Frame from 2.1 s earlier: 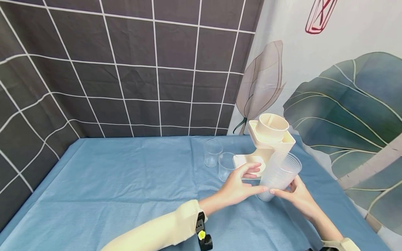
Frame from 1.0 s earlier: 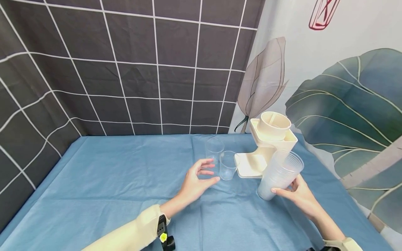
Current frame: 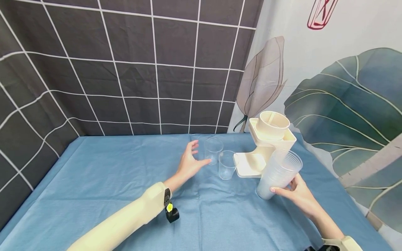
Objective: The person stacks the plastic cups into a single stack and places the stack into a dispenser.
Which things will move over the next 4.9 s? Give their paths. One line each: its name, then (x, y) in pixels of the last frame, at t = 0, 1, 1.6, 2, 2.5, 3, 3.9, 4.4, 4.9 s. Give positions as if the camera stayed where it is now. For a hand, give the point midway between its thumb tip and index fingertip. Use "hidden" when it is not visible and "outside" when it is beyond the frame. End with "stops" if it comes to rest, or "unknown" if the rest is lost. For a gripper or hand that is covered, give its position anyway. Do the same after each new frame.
clear plastic cup: (213, 150) (213, 150) (213, 150) (212, 151) (210, 150) (206, 152) (205, 156) (214, 162) (230, 163)
left hand: (207, 150) (211, 147) (215, 148) (215, 148) (211, 149) (208, 149) (207, 152) (217, 156) (233, 160)

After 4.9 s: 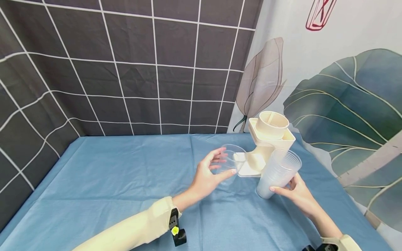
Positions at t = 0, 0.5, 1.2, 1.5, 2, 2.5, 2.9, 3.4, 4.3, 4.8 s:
clear plastic cup: (231, 162) (241, 161) (252, 154) (259, 148) (267, 142) (279, 139) (284, 140) (288, 141) (288, 152) (288, 158)
left hand: (233, 159) (245, 158) (256, 151) (259, 145) (268, 138) (276, 136) (281, 138) (284, 138) (285, 147) (286, 152)

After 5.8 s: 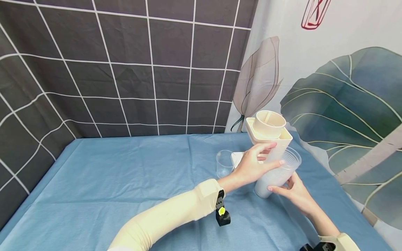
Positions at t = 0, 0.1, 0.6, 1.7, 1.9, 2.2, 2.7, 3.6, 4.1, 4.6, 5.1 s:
clear plastic cup: (224, 163) (224, 163) (224, 163) (224, 163) (224, 163) (224, 163) (224, 163) (225, 164) (224, 164) (228, 164) (233, 166)
left hand: (283, 153) (283, 153) (281, 156) (256, 170) (244, 174) (231, 177) (220, 166) (226, 163) (229, 164) (231, 163) (236, 165)

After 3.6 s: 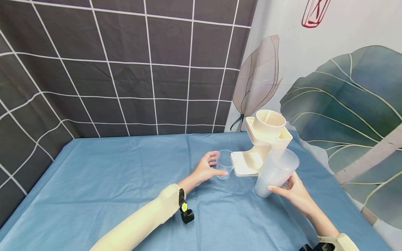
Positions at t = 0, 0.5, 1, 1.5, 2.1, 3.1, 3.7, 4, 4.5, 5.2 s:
clear plastic cup: (224, 164) (224, 164) (227, 164) (233, 166) (243, 160) (268, 142) (285, 136) (289, 138) (288, 145) (285, 152)
left hand: (226, 162) (228, 163) (231, 163) (236, 164) (247, 156) (268, 136) (281, 135) (284, 136) (286, 141) (283, 147)

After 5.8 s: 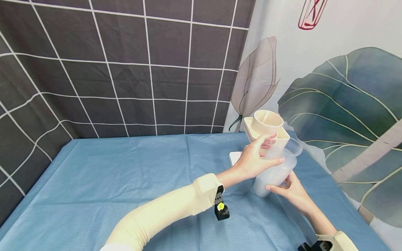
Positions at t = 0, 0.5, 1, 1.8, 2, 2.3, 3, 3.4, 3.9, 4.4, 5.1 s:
clear plastic cup: (284, 155) (281, 162) hidden hidden hidden hidden hidden hidden hidden hidden hidden
stack of translucent plastic cups: (274, 175) (275, 173) (275, 172) (274, 171) (274, 171) (274, 171) (275, 169) (274, 165) (280, 152) (286, 132) (292, 99)
left hand: (283, 146) (281, 153) (279, 157) (270, 171) (268, 174) (266, 176) (267, 174) (267, 170) (272, 160) (277, 142) (280, 109)
right hand: (274, 174) (274, 175) (273, 175) (275, 176) (276, 176) (278, 176) (278, 174) (279, 170) (285, 160) (293, 139) (298, 107)

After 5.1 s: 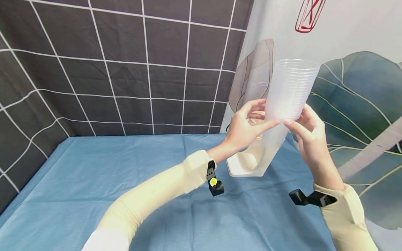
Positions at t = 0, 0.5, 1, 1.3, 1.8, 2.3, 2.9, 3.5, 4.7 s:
stack of translucent plastic cups: (286, 100) (288, 85) (279, 85) (275, 92) (272, 99) (270, 105) (269, 111) (269, 111) (265, 112)
left hand: (275, 111) (275, 93) (267, 95) (263, 101) (261, 108) (259, 113) (259, 120) (252, 124) (250, 127)
right hand: (292, 108) (293, 92) (283, 94) (278, 101) (276, 107) (274, 113) (272, 116) (276, 110) (266, 91)

